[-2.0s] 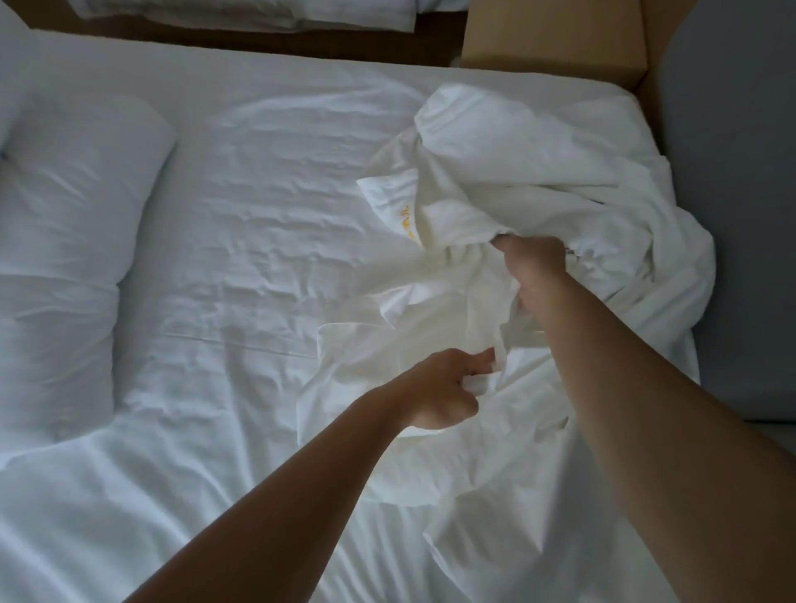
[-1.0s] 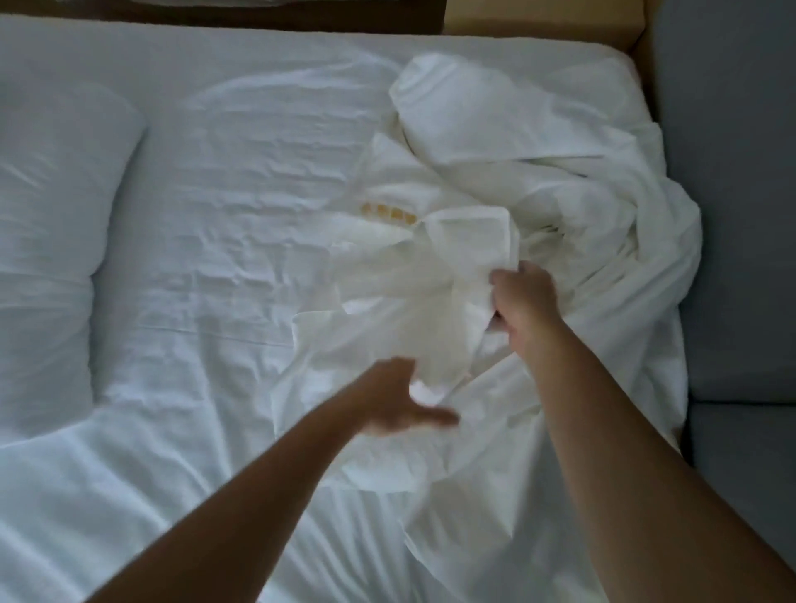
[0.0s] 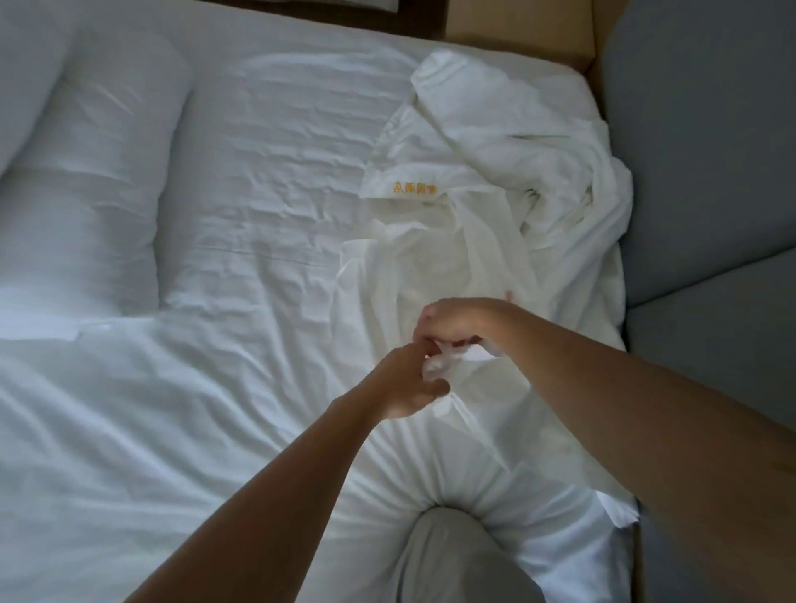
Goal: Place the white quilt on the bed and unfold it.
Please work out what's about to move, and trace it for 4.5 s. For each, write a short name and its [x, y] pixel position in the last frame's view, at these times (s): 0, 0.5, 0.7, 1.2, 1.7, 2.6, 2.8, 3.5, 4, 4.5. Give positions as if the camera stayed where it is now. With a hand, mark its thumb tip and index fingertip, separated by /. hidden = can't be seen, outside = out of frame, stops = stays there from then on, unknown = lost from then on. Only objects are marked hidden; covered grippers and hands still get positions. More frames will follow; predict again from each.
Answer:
white duvet cover with orange lettering: [498, 261] [488, 274] [496, 265] [498, 262] [508, 287] [427, 335] [422, 340] [472, 350] [481, 368] [478, 360]
left hand: [443, 385]/[444, 360] [413, 439]/[431, 389] [429, 449]/[454, 390] [407, 379]/[429, 333] [428, 376]/[417, 359] [365, 528]/[362, 484] [389, 524]/[364, 521] [386, 573]/[393, 519] [404, 594]/[391, 586] [367, 590]/outside
right hand: [419, 342]/[424, 345] [426, 443]/[482, 440] [512, 450]/[512, 429] [456, 392]/[465, 397] [445, 264]/[456, 254] [476, 342]/[497, 299] [441, 375]/[465, 329] [426, 518]/[420, 530] [455, 512]/[443, 508] [438, 539]/[441, 539]

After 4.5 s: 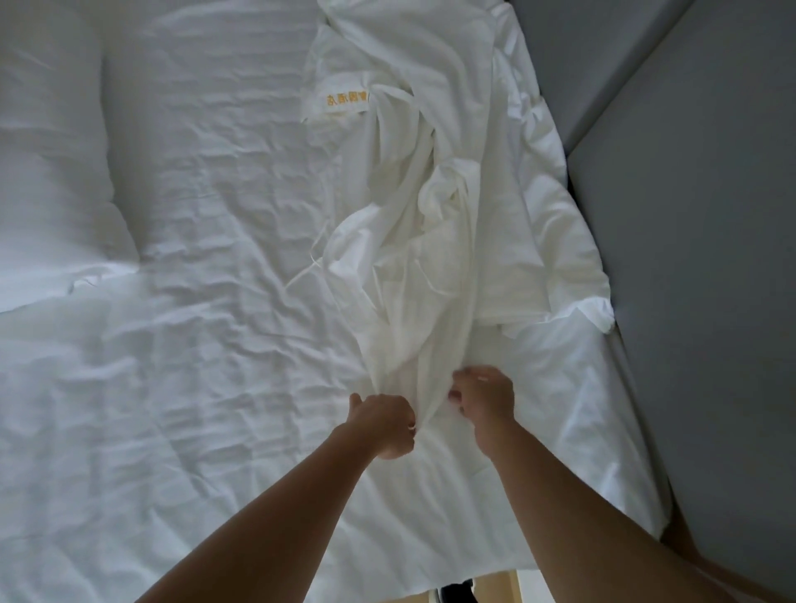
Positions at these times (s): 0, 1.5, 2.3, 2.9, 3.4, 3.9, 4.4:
white duvet cover with orange lettering: [448, 211] [464, 209] [469, 204] [459, 202] [437, 175] [448, 176] [439, 126]
left hand: [406, 430]/[405, 441] [421, 315]/[422, 294] [447, 360]/[443, 353] [419, 339]/[402, 336] [399, 335]/[404, 326] [373, 175]/[362, 178] [376, 140]/[369, 176]
right hand: [455, 375]/[458, 378] [536, 229]/[528, 230] [508, 278]/[496, 227] [536, 344]/[525, 340] [388, 242]/[393, 218] [359, 102]/[349, 86] [369, 50]/[372, 44]

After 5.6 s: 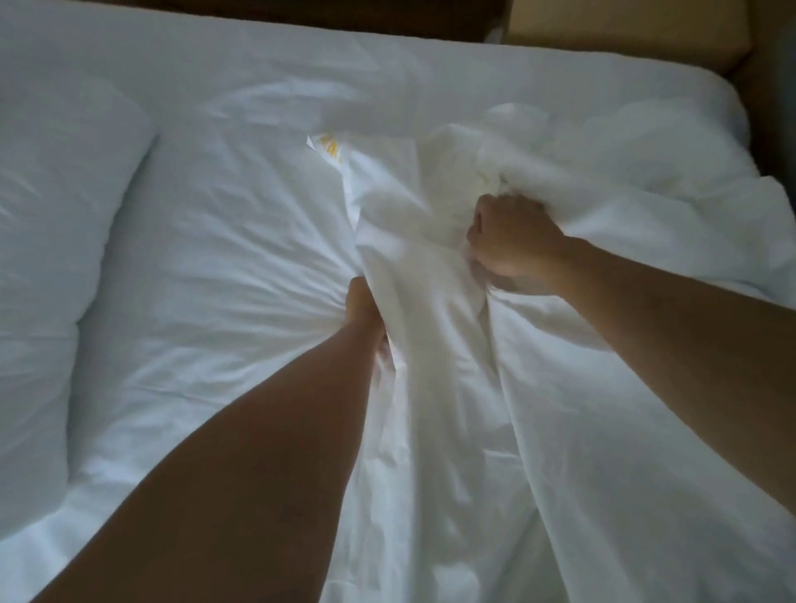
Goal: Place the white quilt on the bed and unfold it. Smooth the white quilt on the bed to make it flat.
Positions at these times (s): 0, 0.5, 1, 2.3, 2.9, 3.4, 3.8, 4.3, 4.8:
white duvet cover with orange lettering: [535, 342] [569, 314] [552, 351] [584, 356] stops
white quilt: [52, 274] [52, 274] [52, 274] [52, 274] [52, 274] [52, 274] outside outside [42, 282]
left hand: [380, 280]/[395, 293] [377, 280]/[396, 288] [376, 279]/[393, 292] outside unknown
right hand: [474, 223]/[484, 220] [435, 252]/[441, 208] [522, 299]/[577, 265] outside unknown

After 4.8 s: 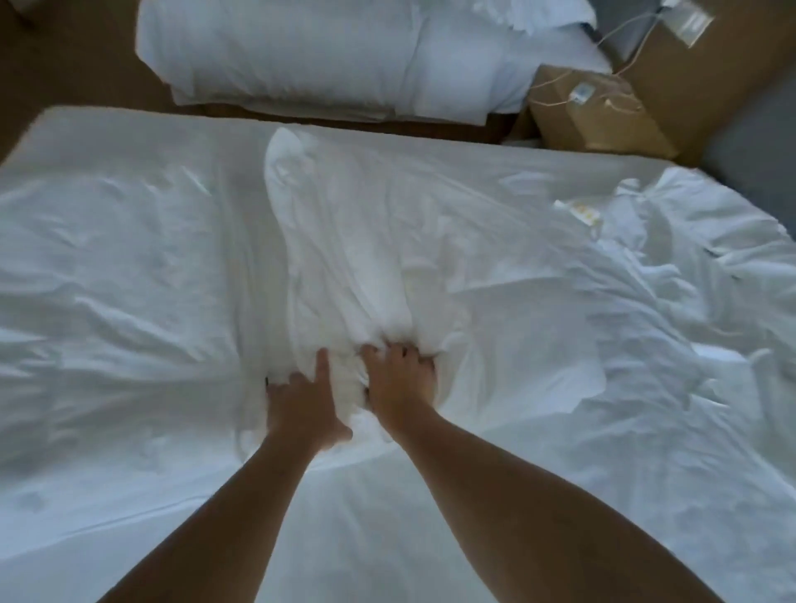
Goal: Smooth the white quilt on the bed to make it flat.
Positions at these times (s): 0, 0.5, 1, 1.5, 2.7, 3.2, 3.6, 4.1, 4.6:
white quilt: [323, 323] [384, 300] [516, 268] [499, 288] [569, 338] [554, 304] [527, 262] [543, 267] [526, 253]
left hand: [349, 428]/[318, 344] [485, 308]/[460, 304] [701, 309]/[674, 270] [569, 370]/[569, 339] [656, 327]/[665, 271] [569, 308]/[564, 258] [518, 160]/[525, 118] [535, 203]/[545, 184] [544, 286]/[535, 261]
right hand: [369, 402]/[371, 370] [478, 355]/[482, 334] [787, 309]/outside [665, 318]/[652, 340] [713, 201]/[707, 208] [592, 281]/[598, 240] [551, 278]/[570, 239] [538, 286]/[554, 241] [533, 285]/[551, 239]

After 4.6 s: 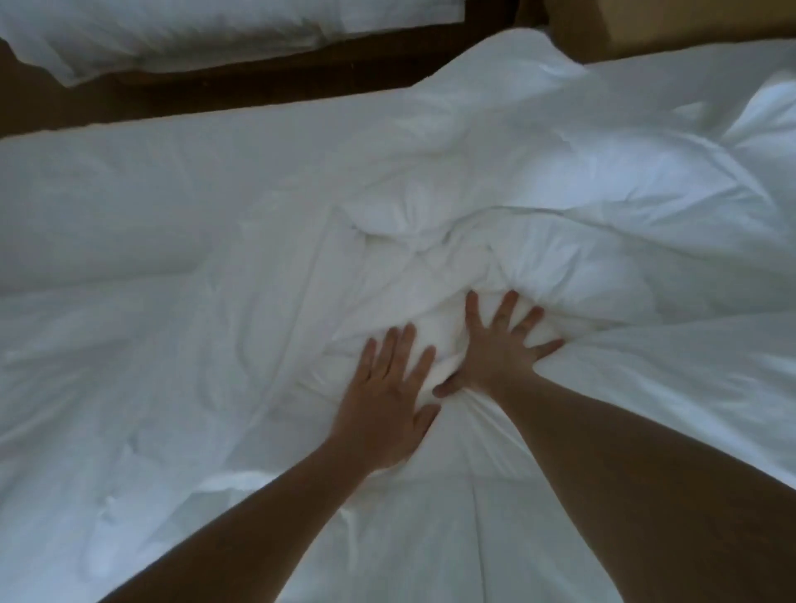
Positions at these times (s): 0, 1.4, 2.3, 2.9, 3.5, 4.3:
white quilt: [423, 323] outside outside outside outside outside
left hand: [436, 400]/[429, 345] outside outside outside outside outside
right hand: [427, 387]/[476, 286] outside outside outside outside outside

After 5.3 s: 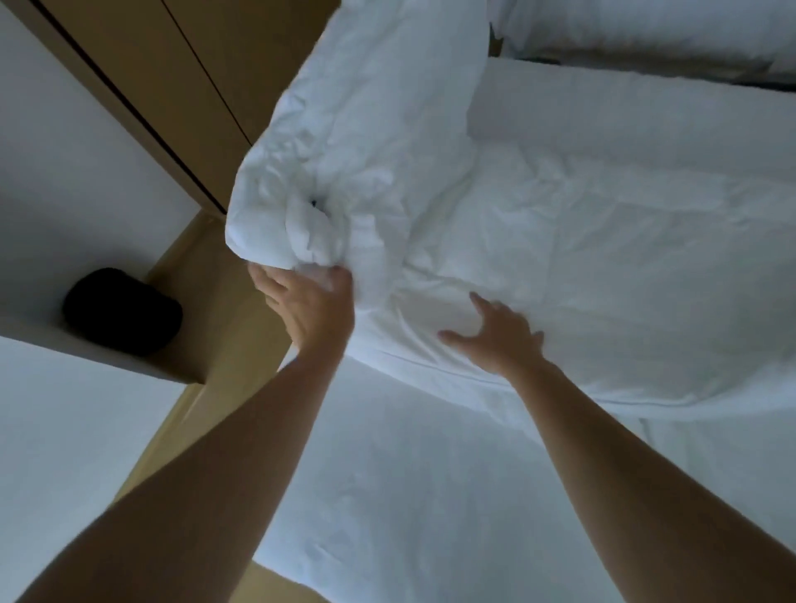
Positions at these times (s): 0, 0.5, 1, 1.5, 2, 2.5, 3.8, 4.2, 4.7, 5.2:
white quilt: [498, 274] [495, 274] [530, 302] [511, 290] [554, 235] [552, 235] [561, 228] [528, 287] stops
left hand: [331, 269]/[263, 256] [483, 337]/[486, 308] [590, 192]/[506, 177] [572, 226]/[549, 205] [586, 68]/[585, 39] [578, 85]/[540, 78] [600, 92]/[590, 63] [642, 143]/[637, 120] [557, 246]/[573, 189] [485, 283]/[492, 251]
right hand: [440, 334]/[474, 291] [566, 329]/[572, 310] [628, 231]/[681, 199] [587, 224]/[618, 192] [588, 225]/[595, 203] [586, 229]/[593, 205] [589, 218]/[594, 205] [588, 226]/[595, 204] [591, 226]/[596, 203] [565, 279]/[596, 271]

